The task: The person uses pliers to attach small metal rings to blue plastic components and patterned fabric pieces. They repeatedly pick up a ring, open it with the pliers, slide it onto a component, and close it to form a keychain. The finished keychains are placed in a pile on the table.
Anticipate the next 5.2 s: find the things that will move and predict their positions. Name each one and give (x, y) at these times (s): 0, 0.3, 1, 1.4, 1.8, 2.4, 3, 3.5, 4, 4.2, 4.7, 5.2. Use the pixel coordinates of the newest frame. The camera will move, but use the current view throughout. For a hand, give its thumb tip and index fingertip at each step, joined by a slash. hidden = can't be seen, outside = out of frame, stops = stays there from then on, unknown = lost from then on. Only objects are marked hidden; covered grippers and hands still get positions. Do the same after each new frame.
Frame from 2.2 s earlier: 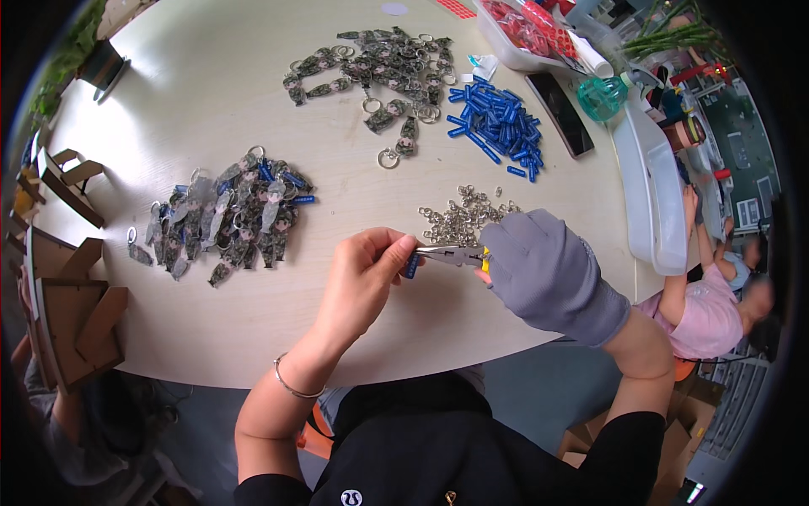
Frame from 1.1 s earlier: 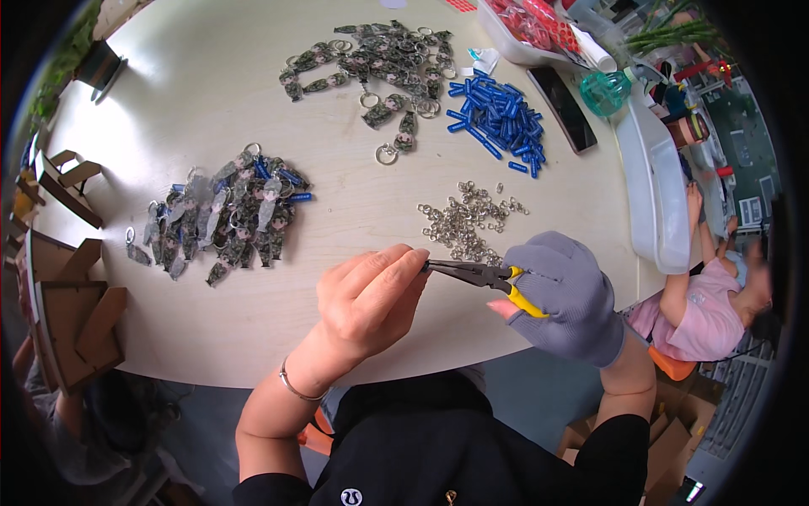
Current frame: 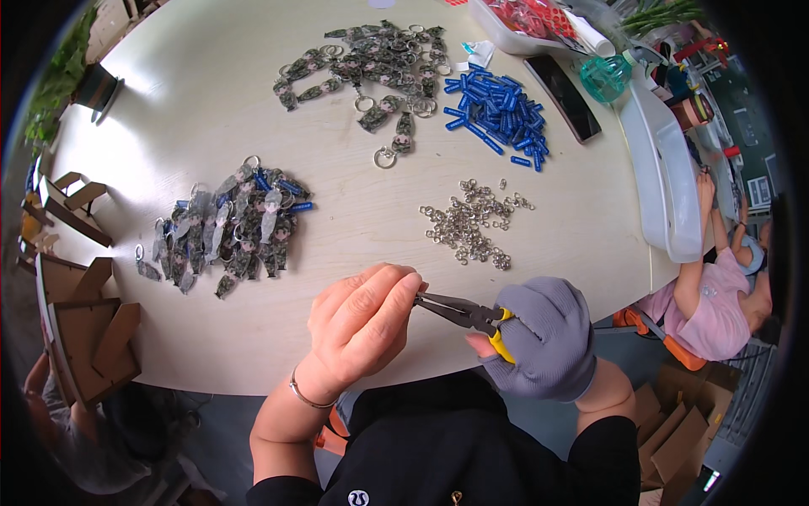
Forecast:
yellow-handled pliers: (480, 318) (481, 322) (482, 323) (501, 241) (526, 210) (545, 190) (524, 212) (458, 234) (452, 248) (451, 251) (450, 253) (484, 239)
camouflage figure keychain with blue tag: (416, 299) (416, 302) hidden hidden hidden (260, 184) stops
camouflage figure keychain: (403, 134) (403, 134) (403, 134) (403, 134) (403, 134) (397, 157) (425, 251) (422, 281) (428, 291) (428, 291) (426, 297) (429, 285)
left hand: (392, 283)/(413, 274) (405, 282)/(414, 278) (405, 284)/(414, 282) (283, 197)/(287, 176) (318, 144)/(331, 116) (380, 166)/(379, 156) (438, 268)/(448, 250) (443, 288)/(453, 280) (450, 298)/(454, 290) (452, 300)/(450, 301) (450, 303)/(439, 307) (449, 289)/(445, 277)
right hand: (477, 339)/(505, 331) (477, 347)/(506, 340) (475, 344)/(502, 333) (487, 278)/(515, 272) (510, 235)/(526, 234) (532, 213)/(537, 210) (504, 245)/(507, 238) (465, 280)/(469, 267) (462, 284)/(467, 262) (460, 286)/(466, 261) (458, 283)/(462, 261) (454, 274)/(459, 266)

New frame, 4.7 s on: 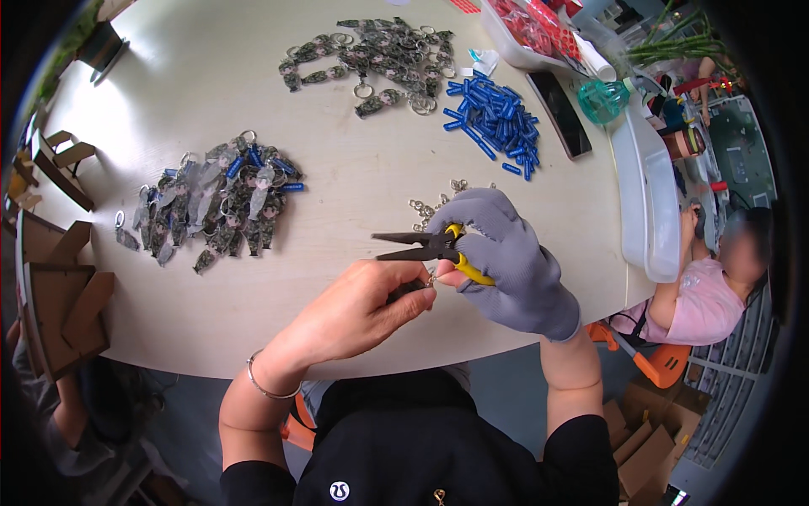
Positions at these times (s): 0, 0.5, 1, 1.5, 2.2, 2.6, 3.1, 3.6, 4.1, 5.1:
yellow-handled pliers: (439, 245) (473, 236) (518, 160) (498, 181) (444, 225) (442, 225) (444, 224) (476, 255) (476, 255) (470, 281)
camouflage figure keychain: (411, 287) (417, 275) (410, 274) (397, 268) hidden hidden (402, 279) (387, 273) (392, 272) (384, 269)
blue plastic tag: (512, 168) (512, 168) (508, 166) (477, 206) (435, 263) (434, 259) (427, 254) (420, 261) (420, 267) (402, 261)
small metal jump ring: (432, 277) (435, 266) (429, 270) (424, 259) (425, 263) (426, 258) (419, 252) (412, 245) (415, 248) (406, 262)
left hand: (435, 296)/(421, 300) (435, 282)/(431, 270) (421, 279)/(418, 270) (410, 268)/(410, 265) (415, 270)/(420, 257) (413, 266)/(420, 255) (416, 253)/(419, 260) (406, 245)/(410, 256) (413, 253)/(413, 252) (396, 269)/(399, 246)
right hand: (443, 276)/(450, 254) (440, 267)/(447, 260) (506, 186)/(512, 179) (485, 214)/(497, 204) (450, 269)/(460, 255) (442, 266)/(455, 258) (431, 261)/(443, 268) (479, 283)/(499, 257) (488, 272)/(502, 249) (466, 308)/(495, 293)

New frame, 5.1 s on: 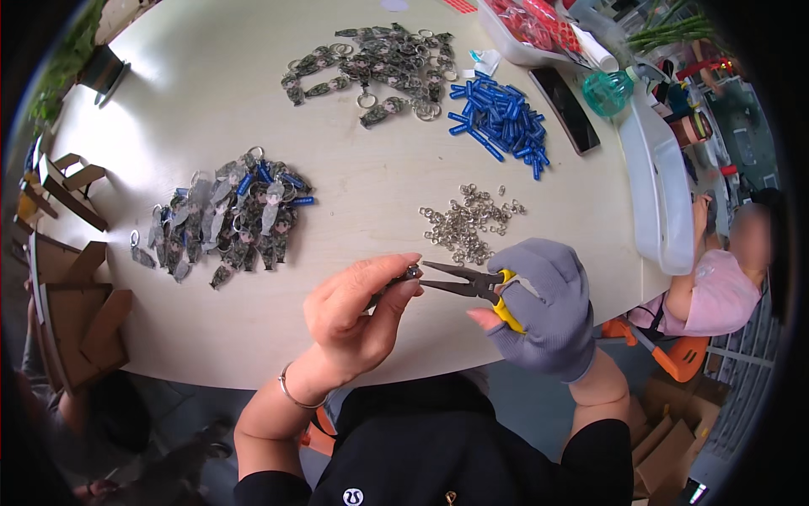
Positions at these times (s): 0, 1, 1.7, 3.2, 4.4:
yellow-handled pliers: (483, 286) (474, 298) (479, 281) (538, 184) (460, 238)
camouflage figure keychain: (394, 281) (408, 279) (417, 271) (281, 188) (281, 188)
camouflage figure keychain: (382, 111) (382, 111) (382, 111) (426, 151) (425, 285)
blue plastic tag: (412, 272) hidden hidden (285, 175) (285, 175)
left hand: (408, 278)/(410, 256) (407, 286)/(408, 258) (410, 270)/(416, 249) (438, 151)/(425, 143) (450, 294)/(451, 277)
right hand: (480, 313)/(508, 297) (471, 317)/(491, 301) (479, 302)/(499, 290) (528, 205)/(532, 203) (464, 271)/(467, 260)

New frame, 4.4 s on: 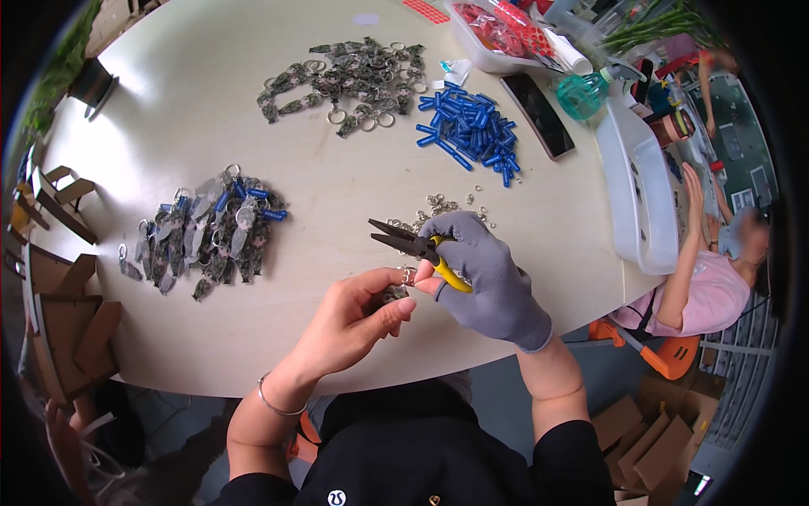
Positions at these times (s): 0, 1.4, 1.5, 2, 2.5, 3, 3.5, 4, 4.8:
yellow-handled pliers: (423, 248) (410, 257) (405, 257) (417, 276) (526, 153) (445, 244) (427, 253) (426, 252) (463, 281)
blue plastic tag: hidden hidden hidden hidden hidden (436, 279) (423, 289) (422, 287) (410, 287)
left hand: (414, 303)/(417, 286) (371, 289)/(377, 288) (374, 289)/(379, 289) (402, 299)/(409, 292) (402, 291)/(408, 293) (399, 290)/(404, 284) (408, 298)/(413, 284) (411, 300)/(412, 286) (394, 270)/(398, 282)
right hand: (428, 281)/(431, 269) (392, 288)/(400, 282) (395, 289)/(403, 280) (419, 296)/(426, 274) (511, 170)/(523, 171) (450, 283)/(453, 270) (441, 293)/(449, 283) (435, 290)/(446, 279) (474, 304)/(486, 275)

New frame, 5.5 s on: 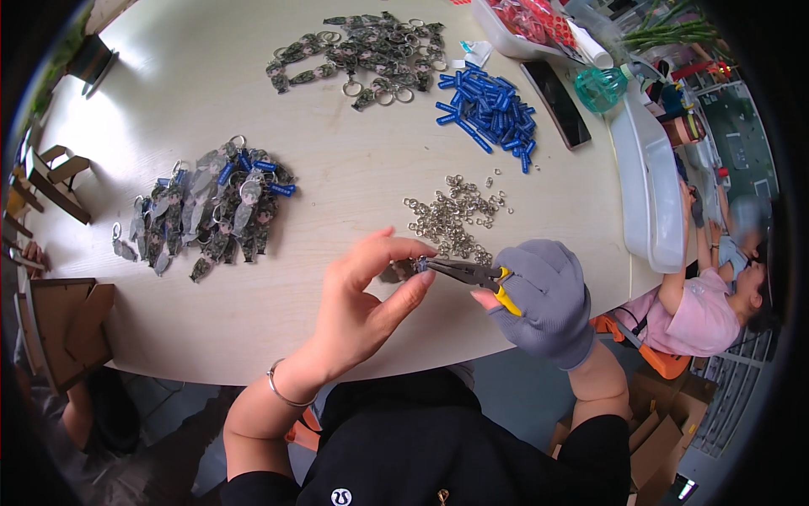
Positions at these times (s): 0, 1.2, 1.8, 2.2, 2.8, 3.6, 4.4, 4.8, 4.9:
yellow-handled pliers: (485, 277) (463, 309) (465, 309) (470, 311) (473, 292) (551, 202) (544, 150) (542, 154) (535, 168)
camouflage figure keychain: (398, 271) (413, 290) (413, 286) (413, 282) (412, 276) hidden hidden (247, 207) (247, 207)
camouflage figure keychain: (365, 97) (365, 97) (365, 97) (365, 97) (365, 97) (365, 97) (364, 115) (403, 231) (408, 242)
blue plastic tag: (421, 264) hidden hidden hidden hidden hidden hidden (231, 198) (231, 198)
small metal jump ring: (427, 262) (412, 289) (413, 285) (415, 288) (412, 274) hidden hidden hidden hidden
left hand: (428, 281)/(426, 253) (389, 282)/(413, 261) (392, 279)/(411, 256) (392, 278)/(418, 257) (401, 273)/(419, 252) (314, 130)/(311, 110) (371, 132)/(372, 118) (416, 254)/(417, 235) (427, 260)/(425, 250)
right hand: (483, 297)/(505, 286) (455, 325)/(481, 321) (456, 324)/(482, 318) (463, 328)/(488, 323) (476, 315)/(498, 304) (555, 220)/(528, 227) (539, 169)/(539, 165) (533, 171)/(537, 167) (518, 189)/(523, 178)

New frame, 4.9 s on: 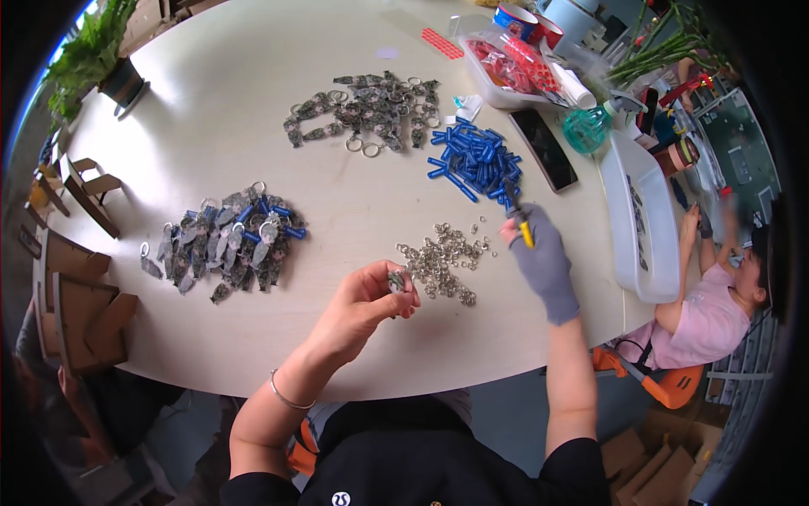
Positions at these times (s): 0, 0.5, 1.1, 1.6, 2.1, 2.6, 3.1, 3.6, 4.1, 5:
yellow-handled pliers: (518, 214) (435, 276) (455, 271) (436, 286) (424, 297) (422, 296) (425, 284) (464, 282) (460, 306) (513, 190)
camouflage figure keychain: (397, 281) (385, 292) (388, 297) (402, 318) (408, 323) (410, 324) (412, 329) (425, 295) (408, 317) (396, 308)
small metal jump ring: hidden (412, 289) (420, 292) hidden hidden hidden (426, 319) (428, 313) (431, 307) (423, 300)
left hand: (412, 296)/(411, 288) (412, 295)/(412, 299) (416, 302)/(411, 300) (421, 328)/(427, 304) (419, 335)/(428, 317) (416, 338)/(435, 310) (418, 342)/(421, 333) (438, 324)/(423, 288) (423, 318)/(426, 308) (414, 305)/(415, 303)
right hand: (504, 234)/(508, 223) (421, 289)/(426, 280) (425, 293)/(429, 288) (429, 306)/(439, 285) (436, 312)/(434, 288) (434, 311)/(433, 289) (430, 309)/(434, 292) (443, 303)/(446, 295) (447, 304)/(452, 289) (495, 214)/(507, 211)

